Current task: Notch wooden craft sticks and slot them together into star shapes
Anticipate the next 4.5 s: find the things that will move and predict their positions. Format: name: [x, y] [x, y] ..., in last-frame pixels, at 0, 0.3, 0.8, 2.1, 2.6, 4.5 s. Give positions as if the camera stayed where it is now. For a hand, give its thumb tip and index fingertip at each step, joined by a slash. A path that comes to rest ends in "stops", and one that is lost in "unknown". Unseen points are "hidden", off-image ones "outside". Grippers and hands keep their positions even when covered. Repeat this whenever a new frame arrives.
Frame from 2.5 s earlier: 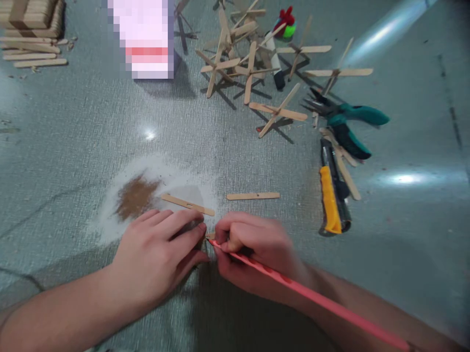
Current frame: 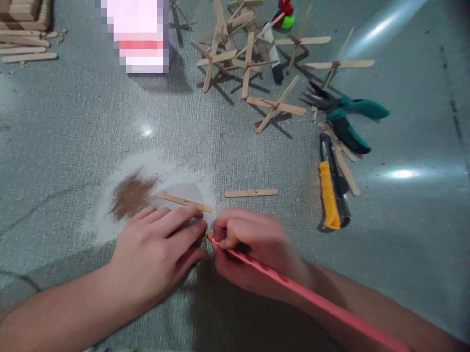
pink pencil: [303, 290] [302, 291] [302, 289] [301, 289] [308, 288] [242, 180]
yellow and black utility knife: [333, 186] [333, 186] [333, 186] [333, 186] [333, 186] [358, 195]
wooden craft stick: [209, 233] [209, 234] [210, 234] [209, 234] [204, 235] [206, 242]
clear triangular ruler: [201, 244] [201, 245] [202, 245] [202, 245] [188, 248] hidden
left hand: [208, 245]/[204, 228] [208, 245]/[205, 227] [207, 245]/[204, 228] [208, 245]/[204, 228] [189, 244]/[195, 238] [183, 250]/[203, 243]
right hand: [223, 246]/[235, 259] [222, 249]/[238, 262] [223, 247]/[235, 258] [221, 247]/[236, 259] [224, 252]/[241, 263] [333, 207]/[342, 192]

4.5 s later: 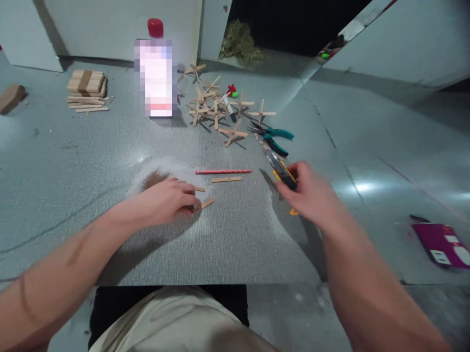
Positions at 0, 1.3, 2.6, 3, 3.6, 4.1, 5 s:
yellow and black utility knife: [283, 174] [224, 230] stops
left hand: [192, 209]/[204, 205] [203, 222]/[217, 203] stops
right hand: [275, 184]/[279, 176] [231, 247]/[218, 228] [235, 248]/[219, 226] [232, 246]/[218, 228] [232, 247]/[217, 226] [231, 246]/[218, 231] [231, 247]/[219, 231]

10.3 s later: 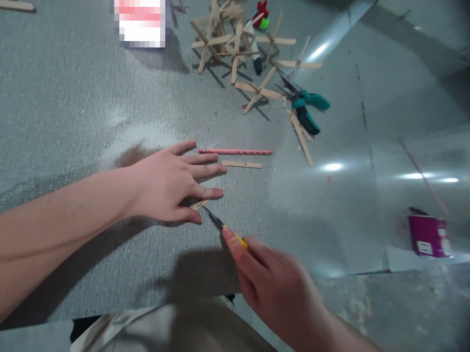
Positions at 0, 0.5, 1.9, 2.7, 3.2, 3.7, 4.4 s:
yellow and black utility knife: [228, 233] [228, 233] [224, 233] [230, 241] [221, 241] [220, 238] [220, 234]
left hand: [200, 219]/[220, 197] [200, 221]/[220, 195] [179, 218]/[182, 225] [180, 218]/[181, 221] [185, 220]/[184, 226] [190, 205]/[199, 203] [194, 214]/[219, 204]
right hand: [241, 253]/[221, 233] [238, 253]/[220, 234] [228, 260]/[221, 225] [233, 262]/[230, 228] [227, 263]/[218, 228] [224, 262]/[220, 230] [227, 256]/[220, 228]

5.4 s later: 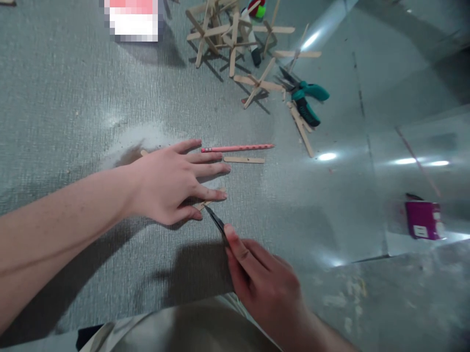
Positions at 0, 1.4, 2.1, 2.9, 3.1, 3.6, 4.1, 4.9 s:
yellow and black utility knife: [227, 236] [229, 239] [228, 238] [228, 237] [229, 238] [226, 236] [228, 238] [237, 245]
right hand: [233, 255]/[228, 228] [235, 258]/[230, 230] [234, 256]/[229, 229] [234, 257]/[229, 229] [235, 258]/[230, 229] [234, 256]/[229, 228] [234, 256]/[230, 229] [243, 258]/[241, 230]

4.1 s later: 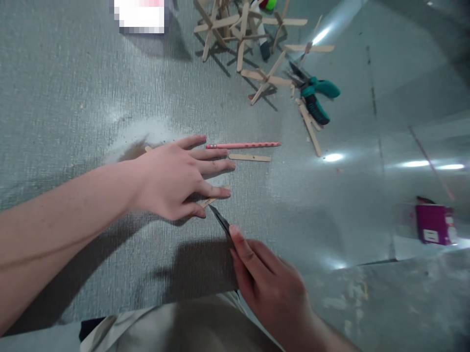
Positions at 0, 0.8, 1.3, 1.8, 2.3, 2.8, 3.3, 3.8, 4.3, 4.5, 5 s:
yellow and black utility knife: [231, 236] [241, 243] [248, 238] [244, 234] [249, 228] [248, 229] [245, 231] [244, 222] [245, 220] [244, 217] [244, 209]
wooden craft stick: [208, 202] [214, 204] [218, 196] [219, 190] [224, 186] [227, 187] [228, 187] [228, 185] [229, 183] stops
left hand: [206, 211]/[229, 196] [209, 215]/[221, 196] [194, 199]/[195, 204] [201, 205]/[207, 202] [210, 202]/[214, 191] [211, 205]/[217, 191] [215, 207]/[221, 190] [216, 197]/[217, 192] [218, 194]/[220, 183] [222, 193]/[218, 188] [218, 185]/[214, 194]
right hand: [237, 254]/[234, 227] [246, 256]/[245, 228] [251, 254]/[250, 216] [245, 251]/[247, 210] [251, 246]/[253, 207] [248, 249]/[252, 209] [247, 251]/[252, 212] [245, 249]/[257, 210] [248, 248]/[259, 206] [245, 246]/[257, 206] [247, 236]/[257, 196]

